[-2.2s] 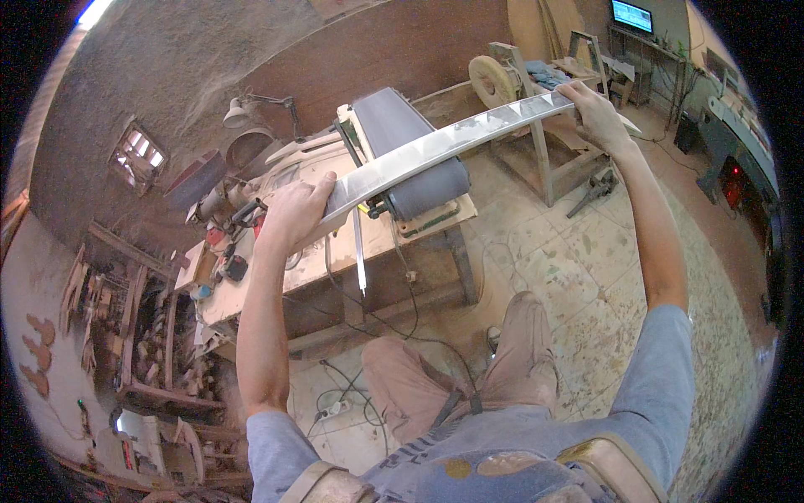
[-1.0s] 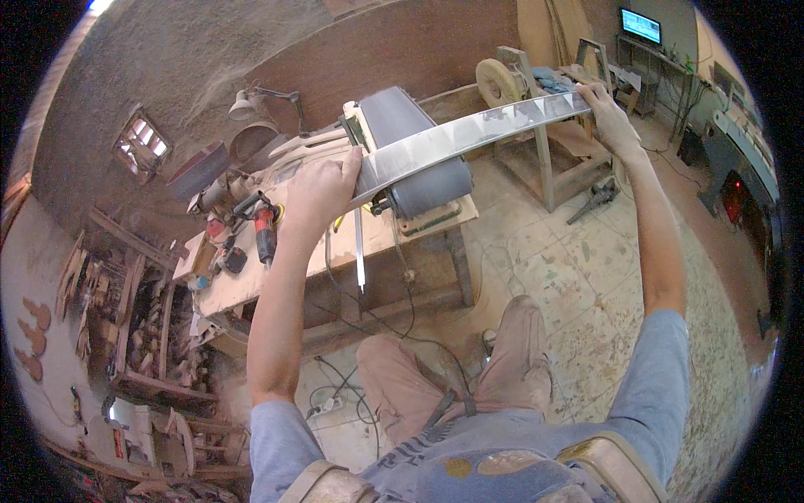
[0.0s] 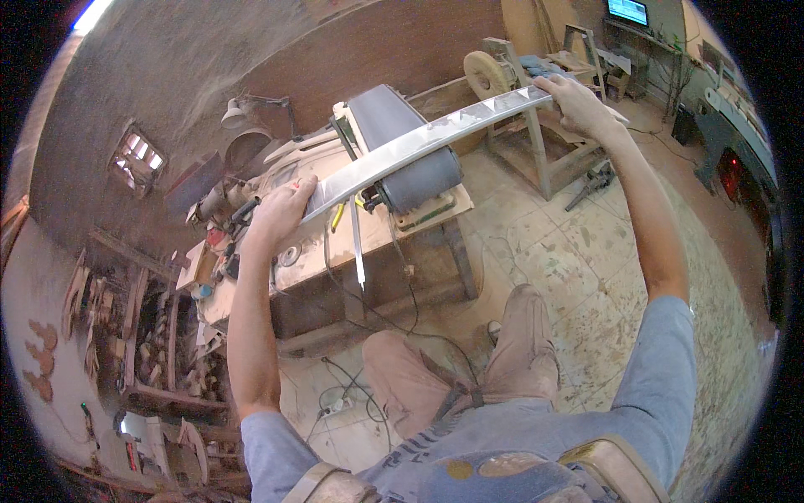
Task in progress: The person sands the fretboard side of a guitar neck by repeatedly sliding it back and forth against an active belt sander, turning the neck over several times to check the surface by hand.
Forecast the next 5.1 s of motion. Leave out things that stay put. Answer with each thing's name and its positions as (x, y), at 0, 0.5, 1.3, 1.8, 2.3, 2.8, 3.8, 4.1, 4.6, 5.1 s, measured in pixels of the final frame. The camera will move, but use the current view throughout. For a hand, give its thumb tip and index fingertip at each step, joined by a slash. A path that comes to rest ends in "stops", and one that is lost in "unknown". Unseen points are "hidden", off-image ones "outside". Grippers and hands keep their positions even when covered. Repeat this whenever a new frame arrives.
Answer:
wooden guitar neck with inlaid fretboard: (417, 143) (403, 148) (390, 152) (374, 171) (362, 168) (361, 178) (347, 185) (339, 181) (342, 183) (350, 179)
left hand: (311, 187)/(309, 192) (290, 190)/(282, 196) (273, 199)/(269, 208) (269, 219)/(270, 238) (243, 213)/(243, 231) (248, 225)/(248, 255) (242, 228)/(238, 258) (228, 222)/(227, 238) (240, 229)/(238, 245) (247, 244)/(253, 256)
right hand: (558, 107)/(538, 83) (545, 105)/(527, 78) (527, 107)/(511, 86) (531, 133)/(495, 110) (493, 111)/(478, 95) (505, 139)/(479, 126) (495, 139)/(472, 122) (477, 124)/(462, 109) (501, 138)/(470, 117) (531, 139)/(502, 139)

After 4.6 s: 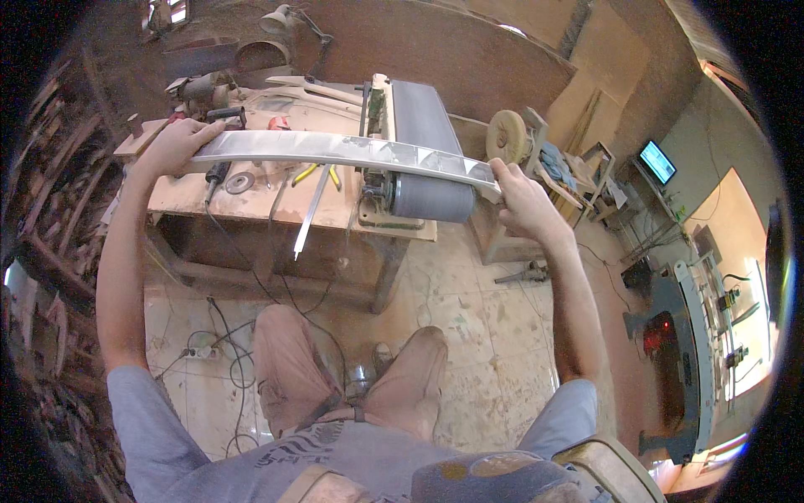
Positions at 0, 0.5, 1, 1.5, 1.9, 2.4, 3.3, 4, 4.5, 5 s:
wooden guitar neck with inlaid fretboard: (349, 150) (365, 152) (359, 154) (367, 159) (359, 155) (387, 149) (400, 153) (448, 173) (465, 167) (476, 182)
left hand: (219, 129)/(205, 144) (216, 148)/(214, 165) (224, 141)/(223, 152) (235, 136)/(220, 163) (230, 129)/(209, 158) (251, 116)/(236, 128) (265, 120)/(245, 126) (327, 151)/(318, 165) (347, 130)/(319, 125) (354, 158)/(366, 154)
right hand: (508, 204)/(496, 170) (539, 224)/(511, 206) (518, 207)/(500, 181) (525, 212)/(501, 192) (515, 202)/(502, 180) (531, 183)/(527, 160) (538, 189)/(539, 163) (581, 219)/(563, 190) (577, 204)/(582, 177) (597, 223)/(583, 197)

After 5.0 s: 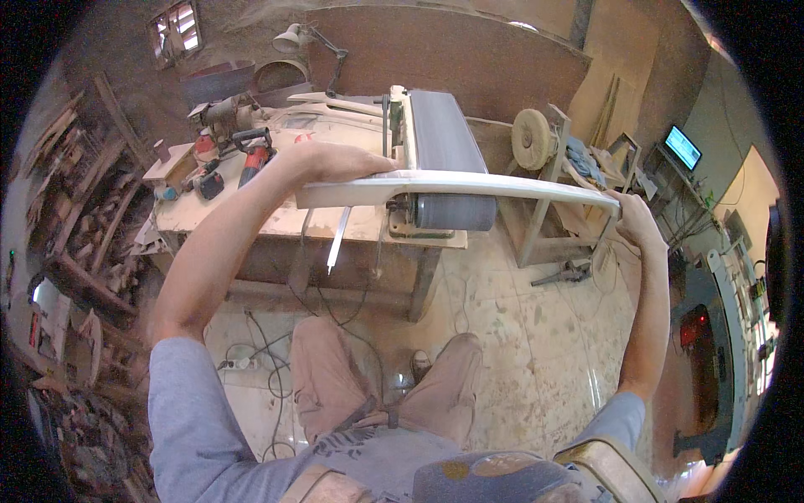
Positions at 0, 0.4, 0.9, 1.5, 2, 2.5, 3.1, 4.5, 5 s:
wooden guitar neck with inlaid fretboard: (496, 185) (517, 176) (507, 187) (516, 175) (501, 181) (479, 172) (455, 167) (420, 163) (402, 171)
left hand: (372, 173)/(384, 167) (391, 162)/(391, 139) (397, 169)/(395, 174) (396, 146)/(372, 154) (387, 170)/(384, 174) (352, 160)/(343, 154) (324, 138)/(307, 137) (285, 148)/(264, 159) (283, 152)/(273, 184)
right hand: (623, 215)/(606, 189) (621, 208)/(617, 179) (627, 216)/(612, 192) (622, 204)/(622, 173) (622, 218)/(611, 190) (603, 210)/(597, 178) (582, 196)/(584, 170) (558, 193)/(553, 168) (561, 217)/(540, 189)

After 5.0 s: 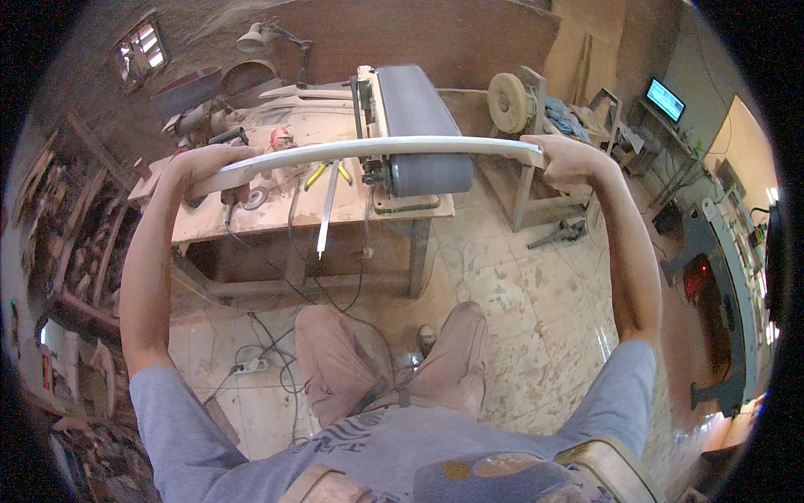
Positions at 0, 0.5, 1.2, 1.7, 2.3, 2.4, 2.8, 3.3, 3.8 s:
wooden guitar neck with inlaid fretboard: (379, 146) (379, 135) (374, 148) (361, 137) (348, 153) (349, 150) (353, 139) (390, 173) (411, 158)
left hand: (260, 144)/(255, 177) (242, 133)/(227, 140) (243, 148)/(234, 183) (223, 137)/(211, 146) (227, 164)/(223, 188) (224, 157)/(217, 184) (219, 143)/(205, 153) (264, 245)/(261, 231) (374, 338)/(379, 323)
right hand: (547, 174)/(523, 148) (528, 138)/(524, 119) (531, 168)/(509, 148) (509, 137)/(506, 117) (524, 167)/(490, 148) (521, 165)/(494, 145) (499, 138)/(496, 119) (576, 164)/(562, 145) (557, 198)/(549, 182)

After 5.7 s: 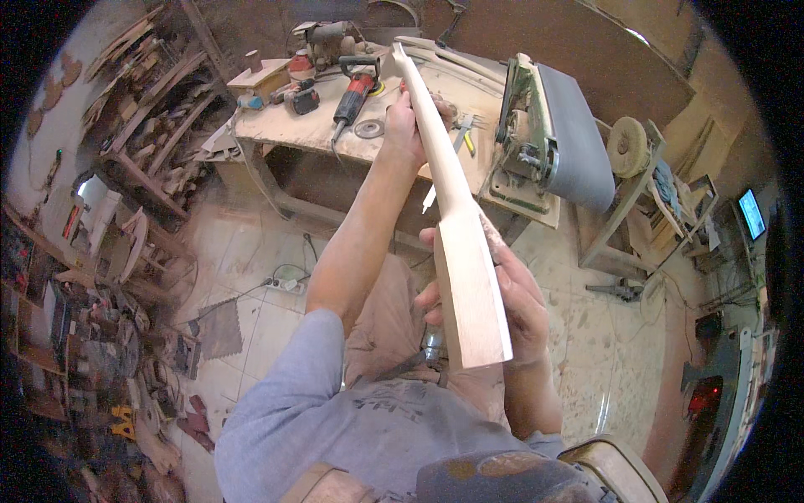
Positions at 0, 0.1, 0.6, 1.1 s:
wooden guitar neck with inlaid fretboard: (442, 163) (453, 155) (465, 154) (486, 158)
left hand: (412, 83)/(422, 89) (420, 85)/(427, 91) (418, 80)/(429, 89) (435, 71)/(449, 81)
right hand: (502, 273)/(458, 216) (519, 259)/(471, 199) (538, 255)/(479, 203) (595, 273)/(511, 209)

